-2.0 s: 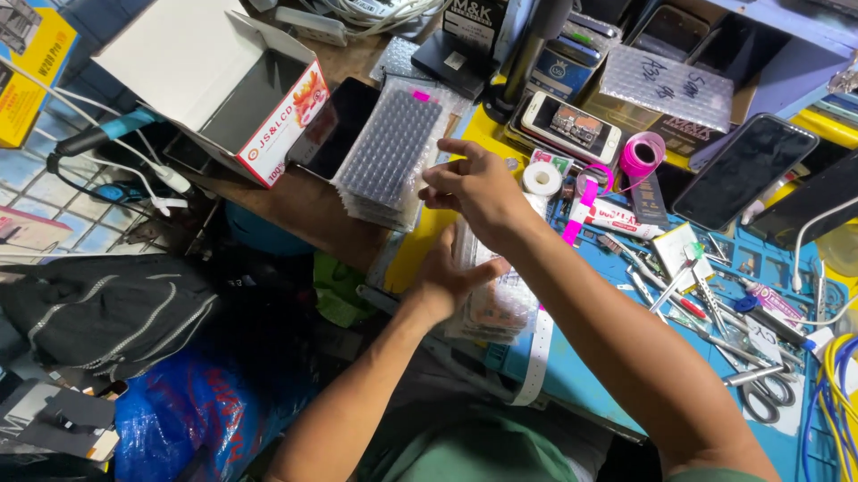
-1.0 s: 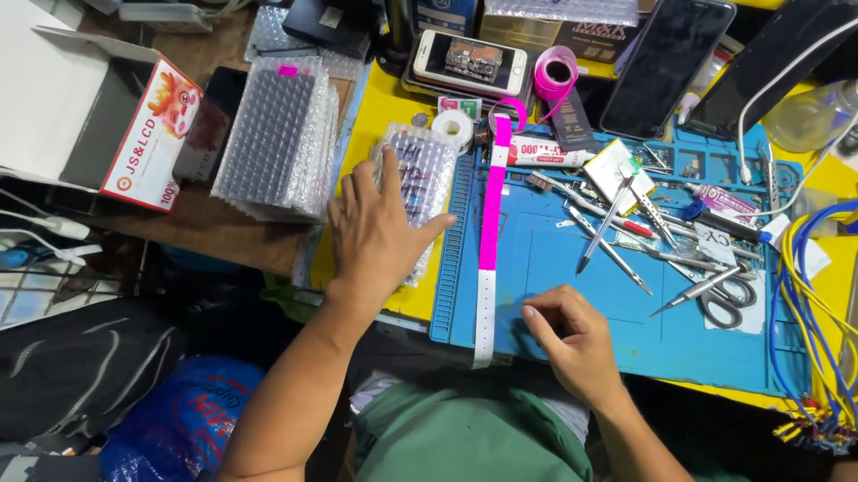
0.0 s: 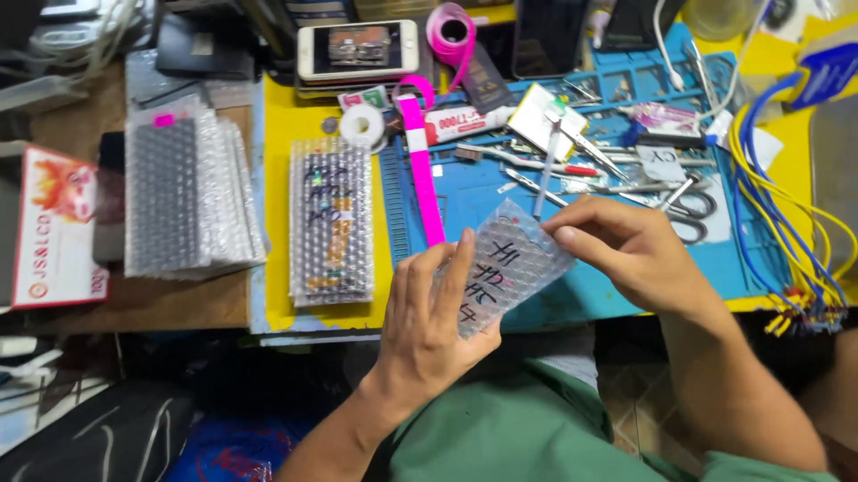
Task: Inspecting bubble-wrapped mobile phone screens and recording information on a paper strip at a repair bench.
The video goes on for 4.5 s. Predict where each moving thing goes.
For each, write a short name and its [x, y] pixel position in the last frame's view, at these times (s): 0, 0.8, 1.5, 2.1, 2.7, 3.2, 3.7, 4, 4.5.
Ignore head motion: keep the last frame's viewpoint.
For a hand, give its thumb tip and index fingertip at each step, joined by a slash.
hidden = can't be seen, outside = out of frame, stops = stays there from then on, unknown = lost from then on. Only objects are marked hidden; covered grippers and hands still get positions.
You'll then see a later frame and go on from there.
bubble-wrapped phone screen marked Y11 Y12 Y15 Y17: [504, 268] [499, 293] [493, 300] [327, 218] [323, 232] stops
clear ballpoint pen with black ends: [547, 167] [547, 167] [547, 167] [547, 167] [525, 179] [504, 259] [511, 280] [494, 286] [485, 281]
pink and white paper label strip: [428, 204] [428, 204] [428, 204] [428, 204] [428, 204] [437, 231] [440, 229] stops
left hand: [493, 297]/[467, 238] [499, 328]/[471, 265] [505, 318]/[484, 265] [354, 234]/[305, 183] [432, 340]/[448, 306] [465, 342]/[465, 302] [450, 318]/[447, 277] [442, 304]/[441, 274] [427, 288]/[441, 275]
right hand: [562, 236]/[545, 230] [586, 229]/[582, 233] [536, 267]/[524, 272] [575, 216]/[573, 221] [528, 223]/[546, 243] [450, 255]/[453, 249] [469, 281]/[480, 271] [456, 279]/[474, 286] [458, 275]/[479, 282]

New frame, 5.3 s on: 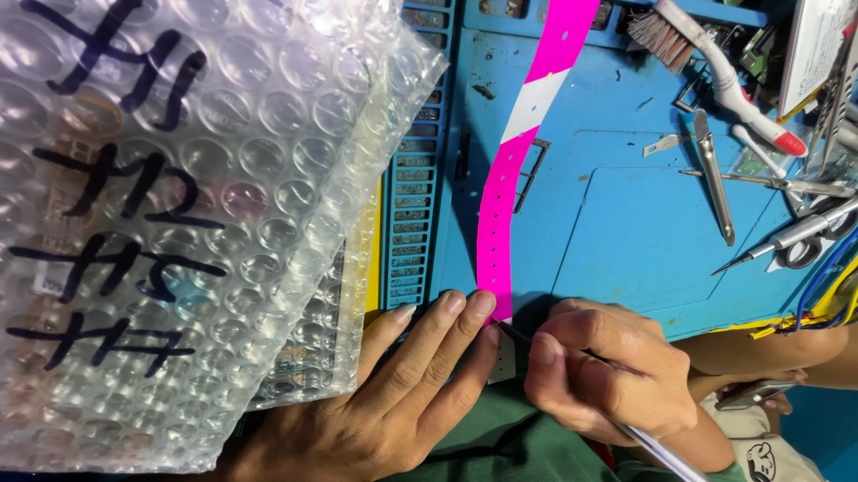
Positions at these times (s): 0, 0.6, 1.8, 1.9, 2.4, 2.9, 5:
pink and white paper label strip: [497, 201] [499, 206] [501, 203] [501, 206] [499, 208] [499, 203] [590, 441]
left hand: [474, 384]/[493, 329] [471, 389]/[495, 327] [475, 383]/[492, 331] [479, 381]/[493, 334] [478, 387]/[489, 335] [480, 382]/[492, 330] [508, 478]/[528, 458]
right hand: [533, 339]/[587, 382] [533, 339]/[596, 384] [542, 332]/[593, 374] [544, 339]/[595, 380] [529, 346]/[586, 382] [529, 343]/[591, 385] outside

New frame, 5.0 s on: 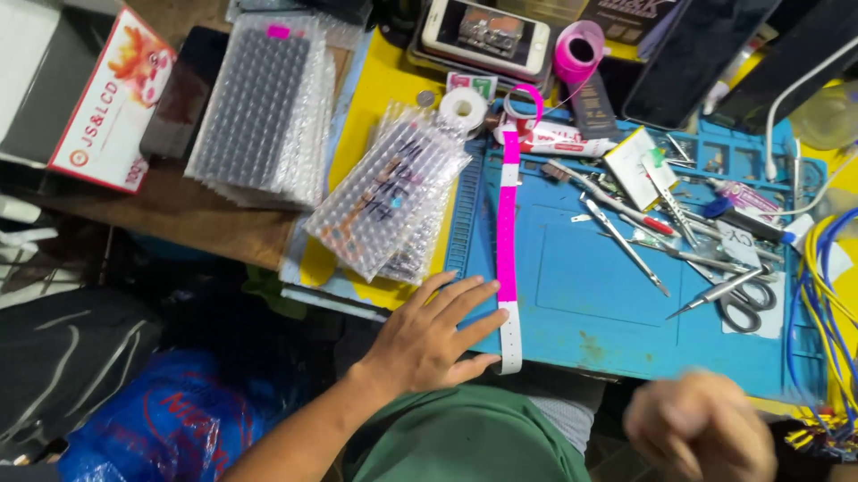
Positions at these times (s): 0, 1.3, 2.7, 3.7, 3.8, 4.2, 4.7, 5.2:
bubble-wrapped phone screen marked Y11 Y12 Y15 Y17: [386, 194] [386, 194] [407, 182] [574, 227] [587, 236] [615, 258] [572, 243] [601, 248]
clear ballpoint pen with black ends: hidden [601, 357] [655, 382] [765, 378] [767, 376] [812, 382] [809, 312] [741, 305]
pink and white paper label strip: [507, 241] [523, 246] [516, 204] stops
small pink sticker label: [508, 296] [525, 319] [582, 340] [665, 326] [666, 323] [690, 313] [662, 275] [625, 244]
left hand: [499, 355]/[504, 316] [526, 283]/[515, 318] [443, 199]/[402, 135] [572, 219]/[581, 200] [584, 234]/[589, 211] [606, 257]/[612, 236] [559, 230]/[572, 214] [599, 244]/[605, 217]
right hand: [704, 400]/[672, 420] [530, 355]/[546, 314] [592, 355]/[594, 344] [675, 335]/[682, 329] [676, 331]/[683, 325] [694, 322]/[713, 315] [678, 287]/[689, 274] [634, 257]/[661, 240]

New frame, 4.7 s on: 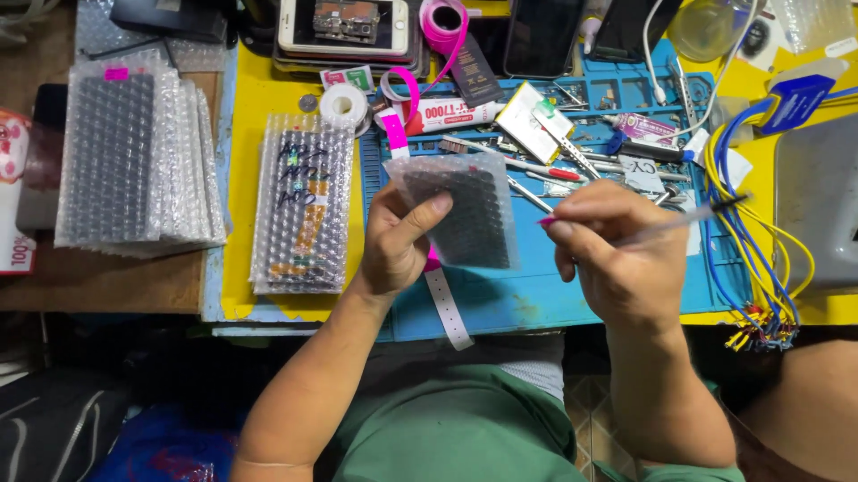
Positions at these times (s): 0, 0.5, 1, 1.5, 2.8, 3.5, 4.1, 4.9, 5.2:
bubble-wrapped phone screen marked Y11 Y12 Y15 Y17: [459, 212] [484, 210] [489, 204] [492, 201] [496, 216] [543, 215] [575, 176] [551, 177] [551, 177]
clear ballpoint pen with black ends: [670, 225] [611, 234] [606, 221] [610, 218] [640, 220] [649, 202] [655, 191] [493, 261] [474, 265]
pink and white paper label strip: [432, 261] [432, 261] [432, 261] [432, 261] [432, 261] [432, 261] [407, 229] [408, 207] [406, 201]
small pink sticker label: [547, 221] [509, 200] [512, 187] [514, 185] [498, 180] [546, 150] [573, 114] [565, 110] [565, 110]
left hand: [444, 202]/[452, 182] [480, 206]/[483, 178] [488, 196]/[502, 171] [495, 192]/[504, 170] [490, 184]/[504, 166] [497, 198]/[463, 143] [399, 305]/[420, 286] [417, 290]/[416, 260] [406, 270]/[413, 249]
right hand: [558, 230]/[565, 215] [514, 211]/[531, 188] [520, 191]/[552, 155] [522, 188]/[558, 149] [543, 221]/[578, 188] [565, 257]/[564, 235] [598, 201]/[629, 193] [445, 261]/[460, 258] [431, 254]/[450, 262]

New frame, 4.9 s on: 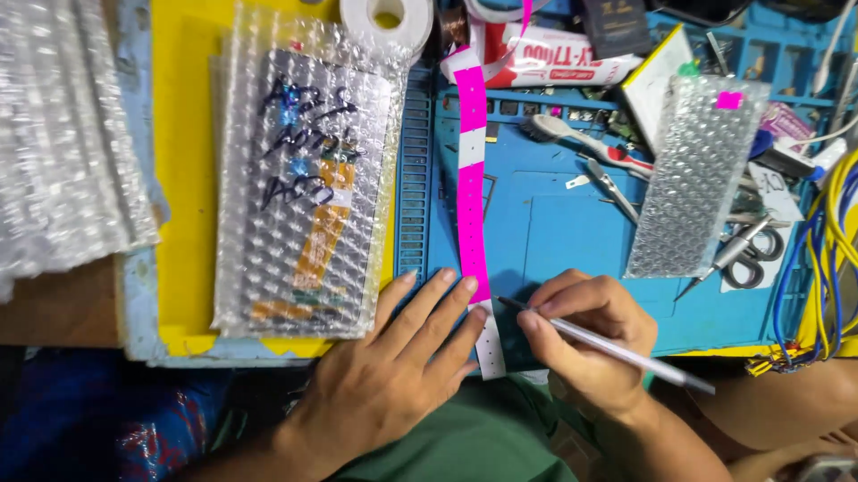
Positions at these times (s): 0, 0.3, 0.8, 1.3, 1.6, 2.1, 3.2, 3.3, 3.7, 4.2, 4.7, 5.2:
clear ballpoint pen with black ends: [606, 344] [581, 350] [562, 346] [552, 344] [550, 343] [546, 337] [550, 337] [548, 335] [548, 334] [552, 333] [551, 331] [581, 327]
left hand: [480, 358]/[482, 313] [474, 337]/[476, 293] [460, 319]/[472, 288] [456, 321]/[470, 288] [455, 319]/[469, 290] [455, 311]/[466, 288] [455, 312]/[466, 287] [455, 312]/[466, 287] [455, 310]/[467, 286] [458, 311]/[468, 285] [456, 312]/[468, 285] [462, 326]/[471, 292]
right hand: [524, 317]/[549, 320] [500, 300]/[531, 323] [497, 297]/[542, 325] [493, 302]/[536, 326] [493, 302]/[536, 325] [490, 296]/[544, 321] [496, 298]/[537, 324] [495, 295]/[536, 323] [496, 294]/[538, 321] [499, 291]/[545, 321] [498, 288]/[543, 320] [530, 296]/[569, 322]

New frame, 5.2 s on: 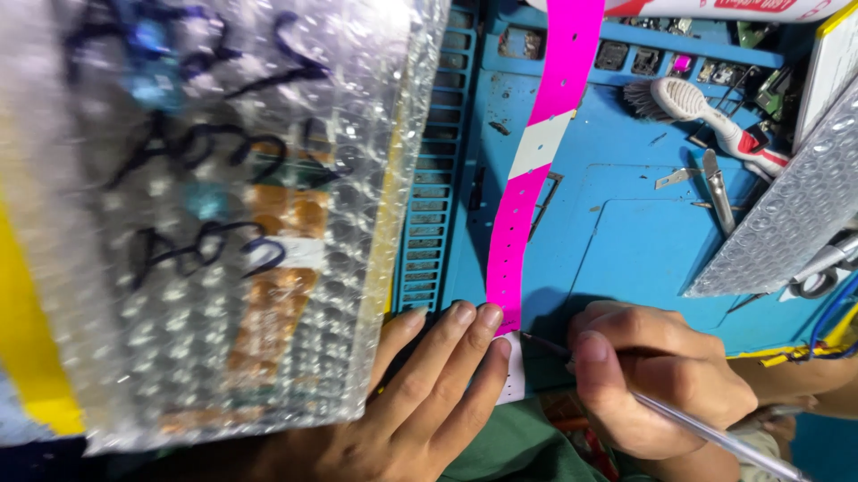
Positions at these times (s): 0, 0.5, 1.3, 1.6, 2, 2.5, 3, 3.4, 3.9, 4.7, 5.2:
clear ballpoint pen with black ends: [657, 406] [642, 408] [657, 431] [654, 433] [648, 437] [651, 449] [630, 439] [631, 433] [633, 432] [637, 433] [655, 410]
pink and white paper label strip: [509, 233] [508, 255] [512, 270] [509, 269] [507, 263] [506, 224] [503, 215] stops
left hand: [493, 403]/[506, 345] [494, 448]/[500, 389] [503, 468]/[513, 416] [502, 463]/[513, 413] [501, 456]/[512, 405] [505, 407]/[511, 357] [487, 400]/[498, 343] [487, 396]/[504, 336] stops
right hand: [584, 345]/[636, 389] [561, 366]/[597, 368] [576, 375]/[606, 377] [572, 372]/[606, 393] [559, 381]/[600, 385] [552, 359]/[598, 403] [537, 350]/[608, 403] [542, 348]/[606, 392] [544, 344]/[605, 392] [550, 343]/[609, 394] [585, 350]/[646, 387]

